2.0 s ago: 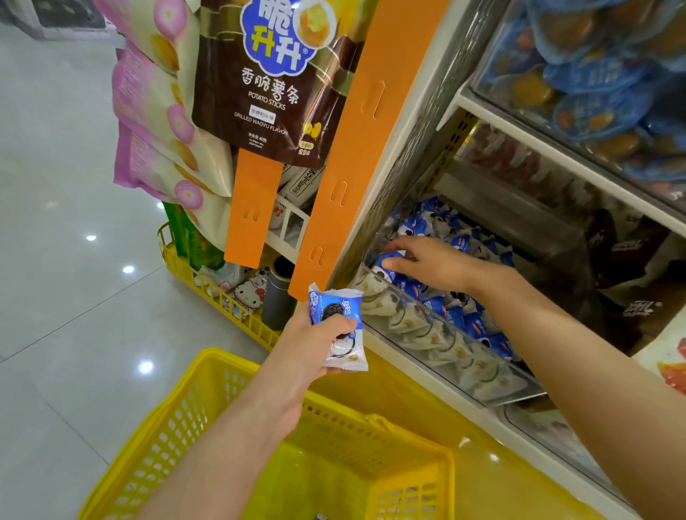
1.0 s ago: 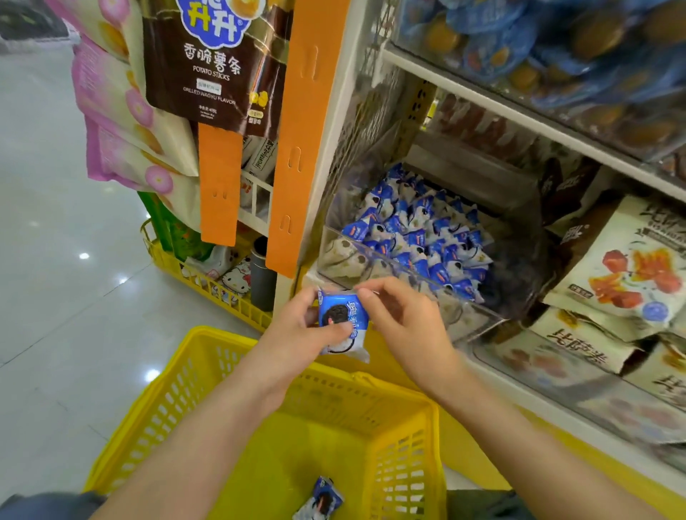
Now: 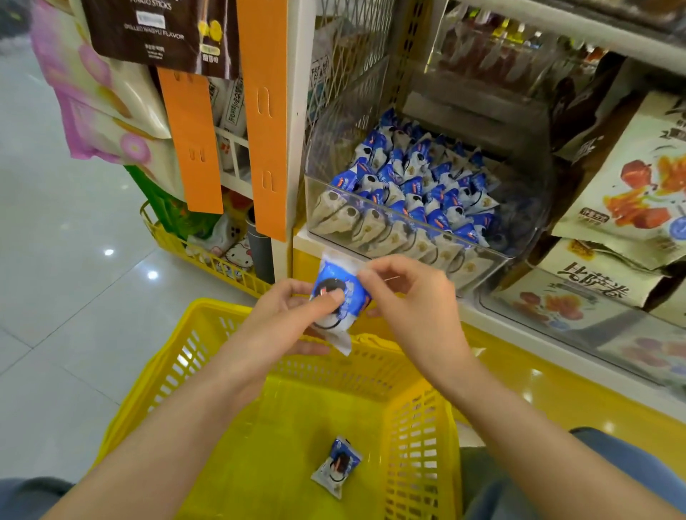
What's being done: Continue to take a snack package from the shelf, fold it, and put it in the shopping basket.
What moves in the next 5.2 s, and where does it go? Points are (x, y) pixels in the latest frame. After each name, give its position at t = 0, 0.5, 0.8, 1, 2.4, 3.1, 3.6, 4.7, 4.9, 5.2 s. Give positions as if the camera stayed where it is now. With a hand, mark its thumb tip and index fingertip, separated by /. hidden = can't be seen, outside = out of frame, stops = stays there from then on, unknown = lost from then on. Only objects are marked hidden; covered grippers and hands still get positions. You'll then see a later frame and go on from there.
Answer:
blue and white Oreo packet: (338, 299) (346, 313) (353, 285) (331, 295) (332, 277) (338, 296) (346, 308) (341, 291) stops
left hand: (343, 289)/(333, 289) (334, 298)/(327, 284) (322, 274)/(319, 278) (310, 267)/(309, 277) (326, 271)/(345, 274) (356, 303)/(341, 269) (361, 313)/(352, 286) (318, 286)/(327, 253) (334, 303)/(330, 266) (329, 285)/(343, 267)
right hand: (360, 269)/(355, 274) (344, 293)/(342, 284) (362, 271)/(360, 261) (343, 295)/(348, 257) (345, 287)/(344, 268) (354, 281)/(353, 285) (351, 294)/(359, 294) (337, 299)/(333, 271) (337, 300)/(336, 270) (327, 306)/(342, 265)

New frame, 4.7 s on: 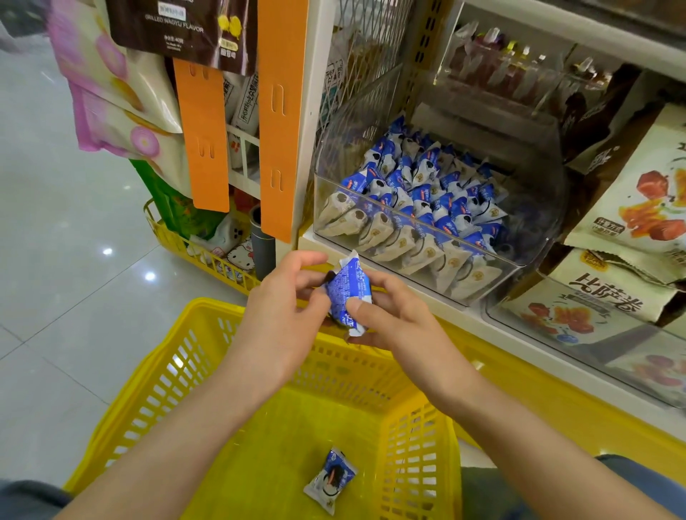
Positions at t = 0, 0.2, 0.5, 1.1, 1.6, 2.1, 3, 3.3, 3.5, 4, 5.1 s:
blue and white Oreo packet: (348, 293) (350, 293) (350, 294) (333, 279) (324, 237) (280, 198) (349, 220) (375, 228) (394, 166) (377, 149) hidden
blue and white Oreo packet: hidden hidden hidden hidden hidden hidden (348, 266) (342, 259) (327, 231) (307, 215) (350, 247)
left hand: (324, 287)/(335, 253) (339, 305)/(337, 266) (336, 285)/(351, 268) (319, 258)/(327, 259) (331, 241)/(334, 223) (285, 198)/(283, 184) (375, 254)/(384, 240) (372, 236)/(380, 230) (346, 213)/(346, 205) (318, 196)/(316, 195) (359, 238)/(361, 215)
right hand: (344, 301)/(341, 272) (344, 301)/(343, 271) (334, 307)/(351, 267) (343, 288)/(343, 279) (380, 213)/(358, 219) (371, 172)/(376, 172) (389, 222)/(371, 224) (365, 228)/(366, 253) (399, 150)/(402, 186) (365, 158)/(384, 164) (355, 218)/(360, 230)

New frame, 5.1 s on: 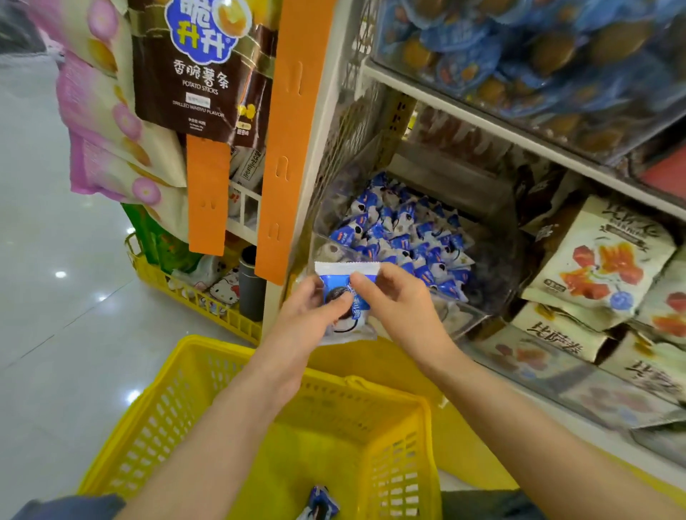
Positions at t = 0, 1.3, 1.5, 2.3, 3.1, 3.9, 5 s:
blue and white Oreo packet: (346, 300) (346, 341) (360, 357) (358, 377) (353, 325) (356, 350) (344, 356)
left hand: (355, 293)/(355, 272) (340, 324)/(342, 314) (350, 335)/(358, 324) (353, 329)/(360, 343) (341, 312)/(358, 319) (374, 350)/(356, 324) (332, 330)/(342, 314)
right hand: (351, 275)/(354, 283) (362, 345)/(372, 309) (344, 364)/(350, 330) (353, 340)/(363, 347) (354, 351)/(356, 346) (372, 326)/(353, 330) (340, 351)/(338, 319)

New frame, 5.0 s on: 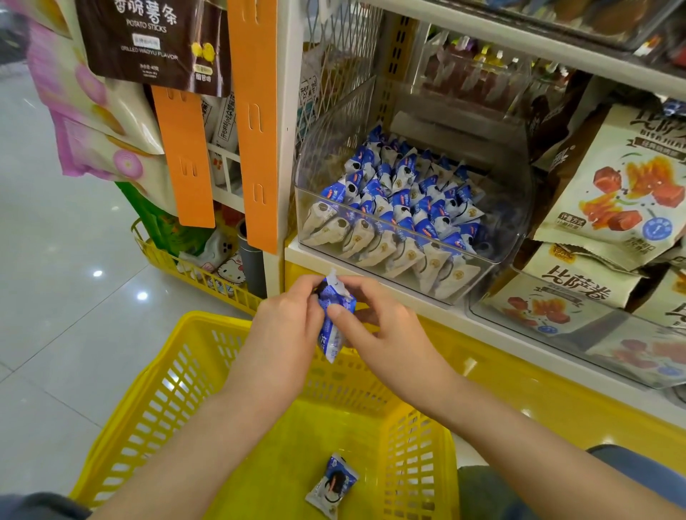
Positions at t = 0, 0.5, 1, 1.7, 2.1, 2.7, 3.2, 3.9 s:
blue and white Oreo packet: (333, 315) (338, 306) (341, 299) (328, 272) (324, 217) (287, 192) (289, 211) (324, 189)
blue and white Oreo packet: hidden hidden hidden hidden hidden hidden (381, 164) (297, 222)
left hand: (319, 289)/(331, 272) (314, 281)/(327, 275) (322, 287)/(344, 269) (318, 257)/(330, 251) (325, 213)/(332, 210) (287, 191)/(295, 191) (292, 209)/(296, 207) (326, 209)/(326, 201)
right hand: (326, 309)/(325, 277) (328, 308)/(333, 261) (333, 299)/(338, 267) (345, 260)/(337, 251) (353, 210)/(345, 200) (366, 191)/(382, 194) (384, 159)/(393, 158) (324, 191)/(312, 200)

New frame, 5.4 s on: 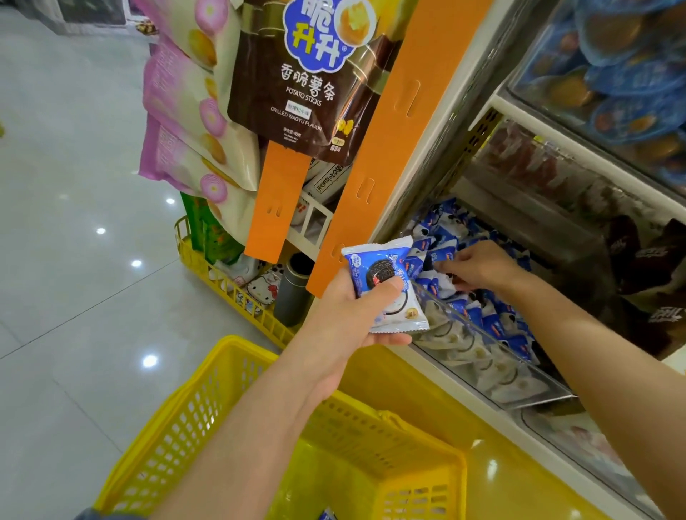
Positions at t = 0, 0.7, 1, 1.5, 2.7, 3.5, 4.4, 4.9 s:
blue and white Oreo packet: (385, 285) (391, 292) (405, 323) (399, 385) (412, 404) (410, 443) (423, 393) (414, 403)
left hand: (403, 279)/(398, 258) (407, 282)/(405, 266) (410, 305)/(415, 291) (400, 333)/(418, 350) (391, 364)/(396, 382) (412, 388)/(418, 408) (411, 390)/(425, 383) (430, 417)/(419, 380)
right hand: (434, 265)/(446, 274) (429, 258)/(441, 254) (445, 270)/(425, 279) (412, 351)/(416, 357) (416, 402)/(416, 388) (426, 410)/(424, 405) (460, 370)/(434, 373) (435, 384)/(435, 403)

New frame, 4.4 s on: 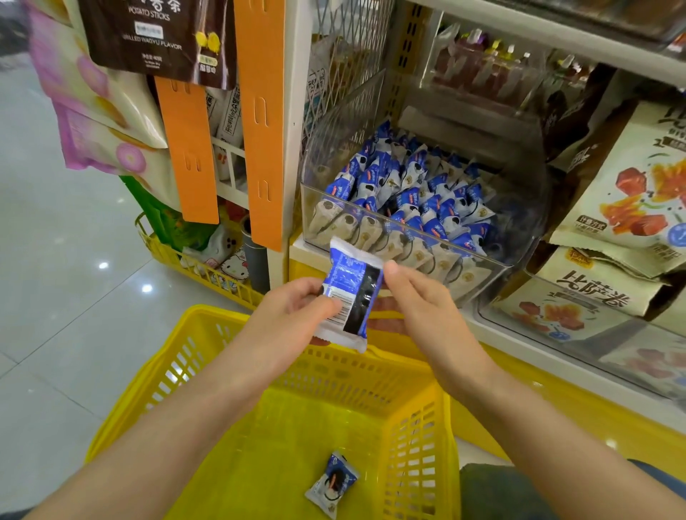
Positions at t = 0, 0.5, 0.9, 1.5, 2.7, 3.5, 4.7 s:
blue and white Oreo packet: (349, 294) (341, 305) (347, 316) (342, 313) (341, 283) (328, 225) (325, 218)
left hand: (338, 294)/(351, 285) (357, 313)/(341, 281) (345, 296)/(345, 296) (328, 282)/(323, 300) (322, 260)/(348, 280) (331, 217)/(329, 211) (312, 178)/(337, 201)
right hand: (381, 262)/(357, 272) (360, 283)/(362, 300) (340, 297)/(342, 282) (330, 299)/(339, 275) (354, 269)/(357, 239) (401, 176)/(391, 171) (386, 148)/(387, 135)

